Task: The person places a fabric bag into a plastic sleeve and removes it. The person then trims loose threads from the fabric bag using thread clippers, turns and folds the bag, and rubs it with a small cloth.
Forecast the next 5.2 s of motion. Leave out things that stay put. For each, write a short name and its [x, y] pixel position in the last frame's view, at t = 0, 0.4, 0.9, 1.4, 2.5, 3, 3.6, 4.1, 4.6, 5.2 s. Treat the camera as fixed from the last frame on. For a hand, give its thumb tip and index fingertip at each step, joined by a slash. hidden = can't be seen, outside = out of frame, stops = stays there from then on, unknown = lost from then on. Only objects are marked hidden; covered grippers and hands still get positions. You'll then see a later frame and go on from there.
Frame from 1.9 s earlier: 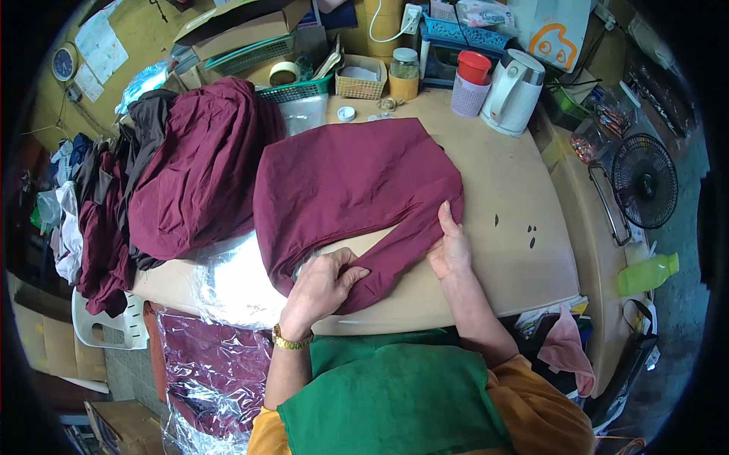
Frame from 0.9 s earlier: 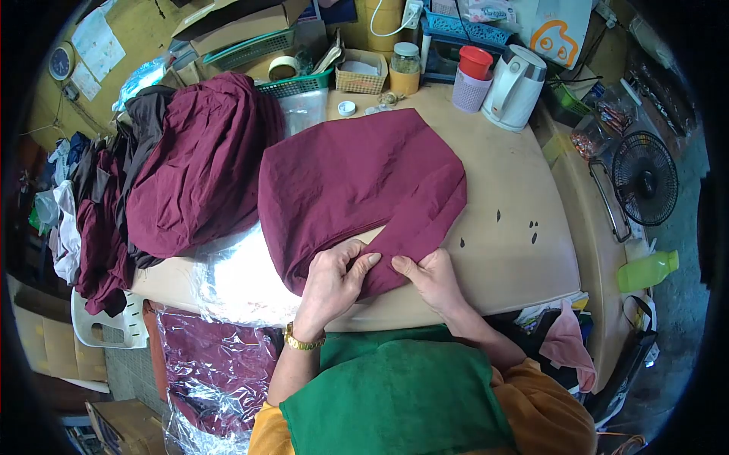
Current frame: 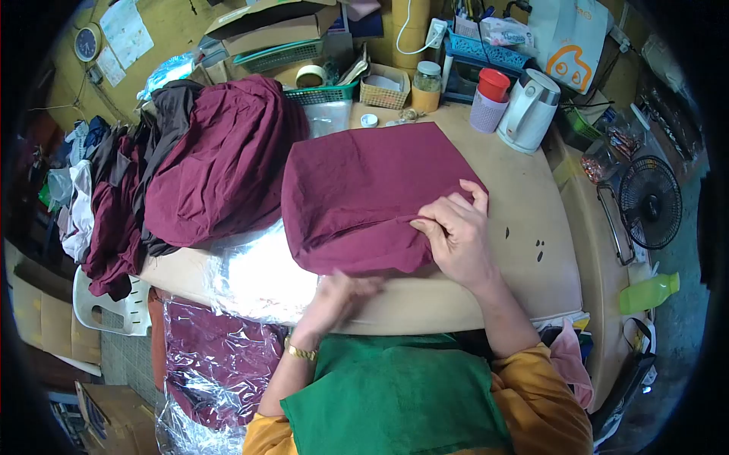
maroon fabric shoulder bag: [376, 193] [377, 193] [381, 194] [388, 198] [383, 195] [381, 196] [373, 212] [384, 241] [392, 252] [395, 77]
left hand: [355, 270]/[373, 263] [378, 268]/[374, 259] [352, 266]/[358, 258] [349, 271]/[357, 264] [334, 259]/[357, 249] [353, 264]/[356, 253] [281, 263]/[295, 261] [298, 305]/[286, 302] [294, 200]/[294, 209] [212, 137]/[214, 124]
right hand: [415, 219]/[424, 221] [411, 253]/[421, 255] [398, 263]/[408, 259] [385, 267]/[401, 265] [372, 265]/[386, 259] [371, 263]/[389, 253] [466, 285]/[469, 265] [480, 243]/[486, 222] [456, 185]/[456, 184] [561, 100]/[559, 87]

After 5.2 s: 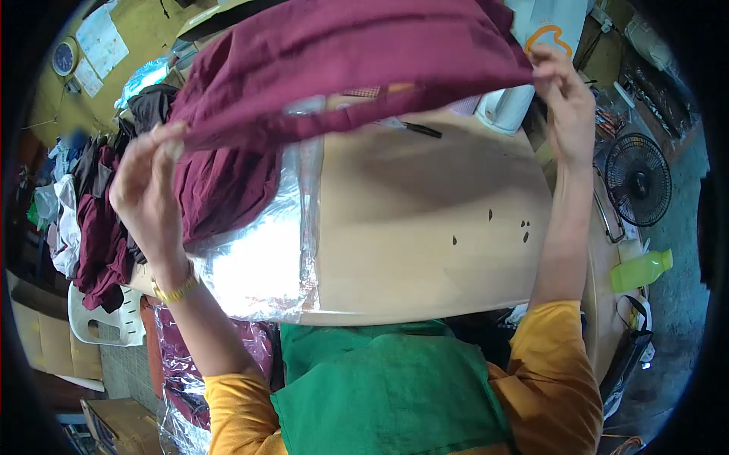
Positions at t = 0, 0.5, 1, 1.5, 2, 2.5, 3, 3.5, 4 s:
maroon fabric shoulder bag: [353, 63] [370, 216] [367, 214] [361, 209] [359, 214] [376, 196] [393, 204] [355, 205] [383, 224]
left hand: [178, 140]/[179, 127] [296, 270]/[276, 250] [288, 245]/[284, 247] [259, 229]/[267, 240] [275, 241]/[270, 258] [328, 236]/[313, 249] [329, 275]/[326, 282] [307, 264]/[291, 237] [293, 260]/[287, 263]
right hand: [537, 76]/[534, 63] [475, 241]/[479, 235] [457, 215]/[459, 214] [468, 202]/[470, 206] [468, 202]/[473, 202] [335, 262]/[339, 219] [306, 229]/[321, 228] [356, 270]/[349, 232] [474, 201]/[471, 199]

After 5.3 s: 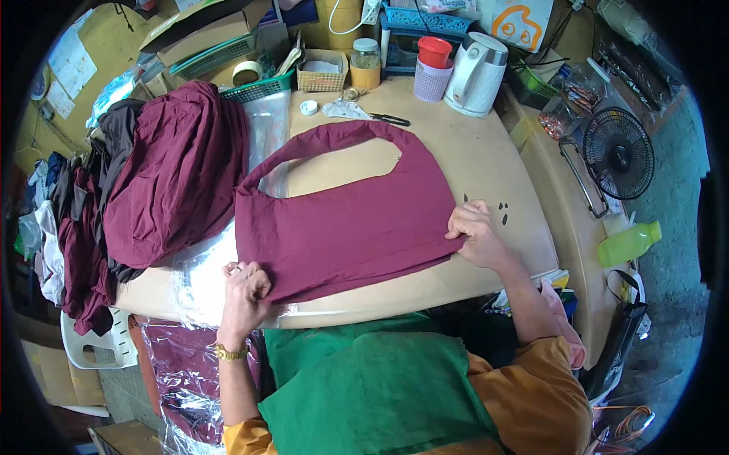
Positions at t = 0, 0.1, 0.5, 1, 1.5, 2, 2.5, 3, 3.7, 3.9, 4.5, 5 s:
maroon fabric shoulder bag: [347, 223] [347, 219] [345, 220] [341, 211] [338, 207] [345, 236] [349, 238] [351, 221] [351, 229] stops
small white cloth: [345, 110] [345, 110] [345, 110] [345, 110] [345, 110] [345, 110] [345, 110] [334, 110] [348, 199] [347, 201] [345, 203] [336, 208]
left hand: [265, 296]/[260, 292] [270, 295]/[267, 293] [269, 294]/[266, 292] [312, 289]/[300, 241] [307, 259]/[284, 227] [306, 211]/[310, 199] [263, 199]/[263, 191] [369, 252]/[352, 213] [371, 262]/[356, 222] stops
right hand: [452, 238]/[456, 238] [452, 234]/[453, 235] [463, 235]/[456, 228] [411, 246]/[414, 217] [384, 237]/[385, 201] [369, 203]/[378, 178] [373, 196]/[384, 173] [343, 113]/[337, 112] [367, 213]/[359, 203] [359, 213]/[349, 207] [350, 212]/[346, 209] [342, 214]/[338, 208]

